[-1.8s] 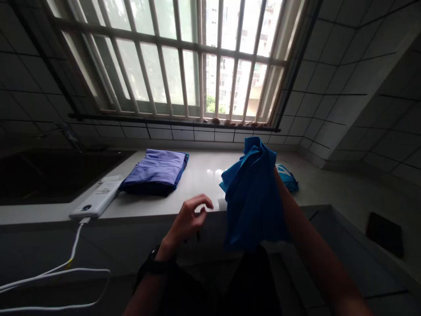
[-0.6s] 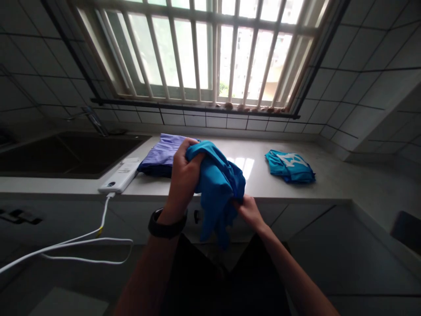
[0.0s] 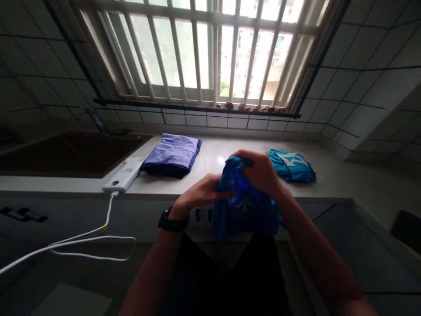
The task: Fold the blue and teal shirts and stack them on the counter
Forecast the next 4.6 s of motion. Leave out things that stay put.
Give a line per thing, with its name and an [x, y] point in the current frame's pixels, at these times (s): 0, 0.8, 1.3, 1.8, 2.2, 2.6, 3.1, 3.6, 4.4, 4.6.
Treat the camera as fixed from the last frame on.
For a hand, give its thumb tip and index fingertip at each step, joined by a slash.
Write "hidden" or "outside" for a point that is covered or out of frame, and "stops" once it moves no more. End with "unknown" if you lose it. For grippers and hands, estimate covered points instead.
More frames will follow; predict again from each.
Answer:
blue T-shirt with chest badge: [242, 200] [229, 207] [242, 220] [207, 197] [221, 177] [223, 189] [222, 188] [214, 187] [217, 186] [218, 185]
left hand: [232, 195]/[224, 191] [194, 189]/[193, 188] [239, 180]/[239, 171] [195, 136]/[188, 140] [191, 124]/[190, 120] [198, 165]/[200, 161] [202, 180]/[199, 174] [157, 156]/[162, 148] [211, 170]/[212, 163] [211, 171]/[211, 163]
right hand: [235, 163]/[230, 163] [268, 170]/[269, 176] [228, 162]/[239, 173] unknown

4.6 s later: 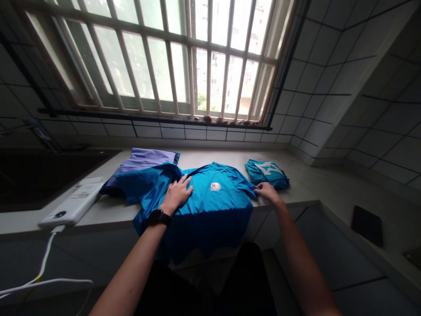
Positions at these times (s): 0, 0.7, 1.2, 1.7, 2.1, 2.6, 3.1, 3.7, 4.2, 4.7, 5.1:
right hand: [255, 191]/[256, 191] [258, 179]/[259, 170] [256, 182]/[261, 184] [264, 184]/[268, 180] [258, 184]/[264, 175] [253, 190]/[258, 186] [259, 181]/[263, 181] [259, 179]/[257, 181] [215, 181]/[211, 176] [201, 175]/[202, 170] [254, 184]/[259, 183]

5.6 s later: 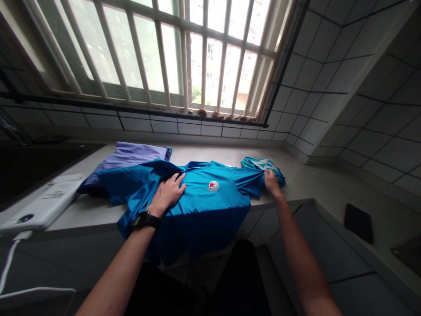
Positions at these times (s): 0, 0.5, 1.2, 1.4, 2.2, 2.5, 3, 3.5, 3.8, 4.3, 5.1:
blue T-shirt with chest badge: [192, 203] [189, 203] [189, 204] [194, 203] [195, 204] [197, 204] [194, 201] [195, 202] [195, 202] [195, 203] [199, 197]
left hand: [184, 184]/[184, 173] [183, 184]/[184, 173] [182, 185]/[182, 172] [163, 177]/[158, 161] [167, 171]/[165, 171] [169, 183]/[174, 174] [150, 154]/[154, 152] [161, 164]/[163, 158] [149, 158]/[154, 151] [164, 165]/[165, 159] [165, 160]/[159, 159]
right hand: [264, 169]/[262, 173] [251, 161]/[244, 165] [221, 180]/[222, 173] [221, 180]/[222, 173] [221, 180]/[222, 173] [221, 180]/[221, 173] [221, 178]/[222, 171] [221, 178]/[222, 171] [221, 177]/[222, 170] [225, 166]/[228, 162] [228, 161]/[229, 159]

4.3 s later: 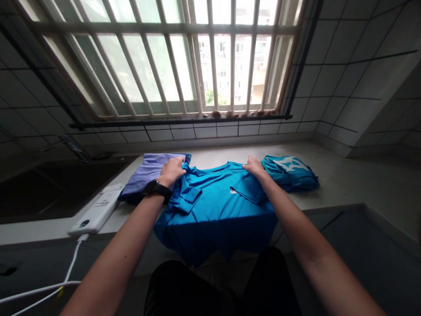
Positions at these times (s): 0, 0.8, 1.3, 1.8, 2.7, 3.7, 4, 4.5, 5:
blue T-shirt with chest badge: [216, 206] [218, 203] [223, 206] [222, 201] [221, 194] [219, 192] [214, 189] [221, 192] [228, 196]
left hand: [184, 170]/[184, 164] [183, 167]/[178, 167] [197, 202]/[207, 193] [183, 194]/[188, 193] [176, 210]/[173, 214] [201, 211]/[201, 200] [214, 221]/[201, 212] [204, 209]/[200, 198] [209, 223]/[210, 216]
right hand: [244, 166]/[247, 162] [246, 162]/[247, 160] [245, 187]/[241, 187] [259, 186]/[254, 189] [266, 201]/[262, 201] [255, 199]/[253, 189] [249, 181]/[245, 174] [230, 190]/[234, 182] [245, 195]/[238, 187]

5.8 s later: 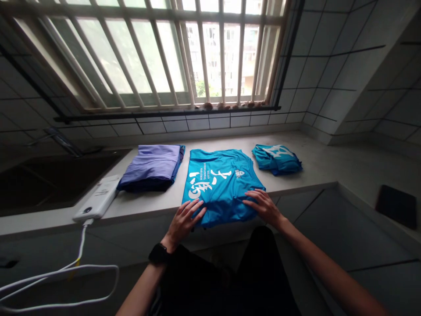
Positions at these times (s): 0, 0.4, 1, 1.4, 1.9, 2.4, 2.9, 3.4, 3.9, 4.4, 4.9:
blue T-shirt with chest badge: [222, 185] [223, 177] [219, 170] [220, 171] [219, 170] [213, 178] [217, 182] [211, 174] [214, 173] [205, 188] [142, 150]
left hand: [193, 214]/[207, 210] [190, 169]/[186, 163] [201, 174]/[203, 172] [201, 176]/[203, 171] [202, 176]/[203, 171] [212, 192]/[207, 192] [203, 213]/[206, 191] [192, 168]/[192, 158] [211, 179]/[212, 173] [194, 202]/[207, 193] [141, 167]/[153, 155]
right hand: [252, 202]/[240, 203] [251, 166]/[245, 158] [237, 169]/[240, 160] [234, 163]/[236, 158] [235, 156]/[236, 153] [226, 167]/[222, 161] [230, 217]/[217, 200] [233, 167]/[226, 161] [227, 172]/[225, 168] [218, 177]/[217, 175] [164, 138]/[161, 130]

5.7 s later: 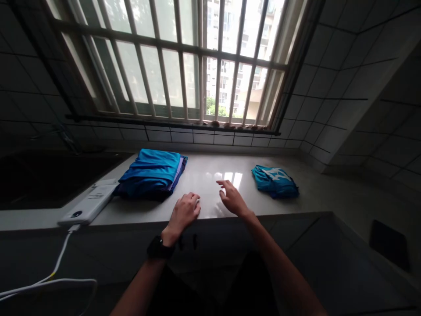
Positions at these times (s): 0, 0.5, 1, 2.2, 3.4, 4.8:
teal shirt with white print: [275, 180] [273, 180] [245, 170] [216, 195] [221, 208] [219, 200]
left hand: [194, 203]/[199, 200] [201, 200]/[200, 197] [203, 199]/[201, 198] [192, 201]/[192, 199] [189, 190]/[192, 193] [198, 200]/[200, 198]
right hand: [222, 191]/[214, 182] [273, 176]/[273, 178] [255, 124]/[253, 133] [234, 193]/[235, 188] [244, 197]/[243, 192] [225, 200]/[226, 193]

